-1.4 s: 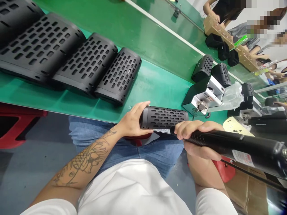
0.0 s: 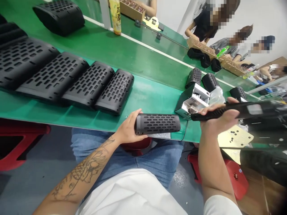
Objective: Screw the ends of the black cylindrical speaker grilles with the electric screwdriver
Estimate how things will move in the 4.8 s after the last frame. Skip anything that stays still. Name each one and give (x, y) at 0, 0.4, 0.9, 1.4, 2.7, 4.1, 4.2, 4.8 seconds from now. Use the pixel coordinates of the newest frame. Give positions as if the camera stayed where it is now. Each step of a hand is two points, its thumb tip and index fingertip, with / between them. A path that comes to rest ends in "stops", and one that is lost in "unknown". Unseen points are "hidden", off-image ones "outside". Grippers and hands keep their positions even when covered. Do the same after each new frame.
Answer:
black electric screwdriver: (235, 111) (187, 132) (164, 132) (162, 135) (236, 133) (214, 127) (214, 129) (225, 102)
black cylindrical speaker with grille: (157, 124) (154, 123) (153, 124) (149, 124) (155, 122) (156, 124) (157, 124) (155, 121)
left hand: (145, 136)/(141, 109) (148, 136)/(143, 108) (149, 136)/(145, 109) (148, 134)/(143, 110) (154, 133)/(161, 112) (154, 133)/(162, 114) (154, 134)/(162, 114) (145, 123)/(147, 108)
right hand: (239, 109)/(225, 102) (179, 152)/(167, 120) (144, 146)/(148, 128) (144, 151)/(149, 129) (235, 143)/(218, 122) (199, 132)/(194, 124) (197, 133)/(193, 125) (224, 97)/(219, 98)

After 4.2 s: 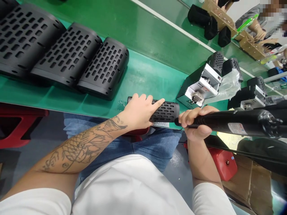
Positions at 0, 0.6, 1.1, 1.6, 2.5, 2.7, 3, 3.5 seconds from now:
black electric screwdriver: (226, 122) (242, 88) (269, 109) (209, 120) (228, 113) (244, 83) (236, 89) (212, 139)
left hand: (152, 122)/(161, 100) (141, 110)/(144, 92) (139, 120)/(136, 93) (140, 122)/(138, 95) (139, 122)/(137, 97) (138, 122)/(138, 96) (140, 124)/(139, 97) (143, 125)/(141, 97)
right hand: (203, 127)/(198, 115) (244, 82)/(234, 83) (262, 113)/(239, 93) (187, 130)/(184, 110) (205, 120)/(194, 104) (241, 74)/(235, 78) (234, 81)/(227, 85) (178, 161)/(172, 113)

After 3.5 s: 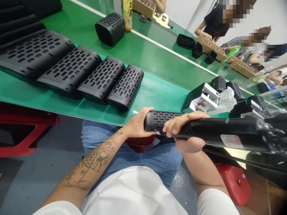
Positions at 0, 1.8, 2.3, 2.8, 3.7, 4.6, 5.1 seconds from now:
black electric screwdriver: (217, 132) (215, 115) (230, 108) (244, 101) (249, 133) (227, 131) (240, 102)
black cylindrical speaker with grille: (164, 121) (168, 38) (179, 65) stops
black cylindrical speaker with grille: (110, 29) (110, 29) (123, 12) (138, 51) (165, 119) (164, 120) (168, 120)
left hand: (153, 133)/(153, 109) (166, 59)/(161, 55) (129, 43)/(112, 23) unknown
right hand: (198, 146)/(188, 119) (211, 115)/(202, 107) unknown

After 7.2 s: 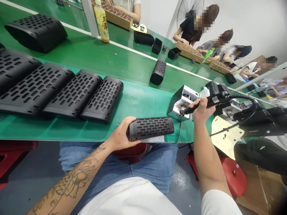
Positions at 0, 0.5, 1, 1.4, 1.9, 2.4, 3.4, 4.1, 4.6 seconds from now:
black electric screwdriver: (204, 102) (205, 132) (155, 135) (155, 139) (209, 124) (208, 103) (199, 123) (196, 122) (197, 125)
black cylindrical speaker with grille: (151, 128) (151, 127) (146, 129) (145, 129) (143, 127) (151, 128) (146, 123) stops
left hand: (138, 139)/(136, 118) (140, 141)/(138, 118) (142, 143)/(140, 119) (142, 142)/(140, 120) (143, 148)/(129, 132) (148, 137)/(161, 125) (149, 133)/(154, 114) stops
right hand: (206, 94)/(202, 100) (202, 138)/(187, 120) (135, 146)/(142, 133) (134, 155)/(138, 141) (198, 125)/(187, 114) (203, 97)/(200, 100) (184, 126)/(183, 122) (179, 127)/(180, 122) (176, 131)/(179, 126)

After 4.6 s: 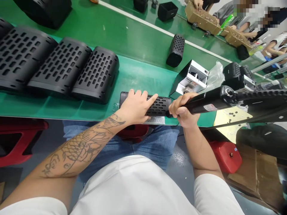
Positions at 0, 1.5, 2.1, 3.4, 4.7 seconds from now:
black electric screwdriver: (204, 103) (244, 88) (189, 97) (218, 52) hidden
left hand: (149, 116)/(155, 95) (134, 117)/(134, 90) (137, 117)/(132, 92) (136, 108)/(129, 88) (141, 120)/(135, 96)
right hand: (177, 109)/(182, 106) (240, 85)/(224, 81) (177, 114)/(168, 94) (211, 35)/(192, 49) unknown

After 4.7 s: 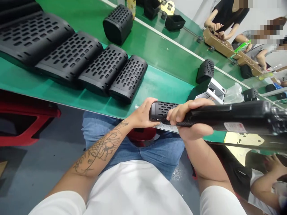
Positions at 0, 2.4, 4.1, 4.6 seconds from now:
black electric screwdriver: hidden (251, 102) (267, 145) (267, 121)
black cylindrical speaker with grille: (167, 113) (175, 46) stops
black cylindrical speaker with grille: (118, 24) (136, 18) (169, 115) (165, 114)
left hand: (158, 124)/(158, 101) (150, 28)/(129, 20) (156, 124)/(170, 109) unknown

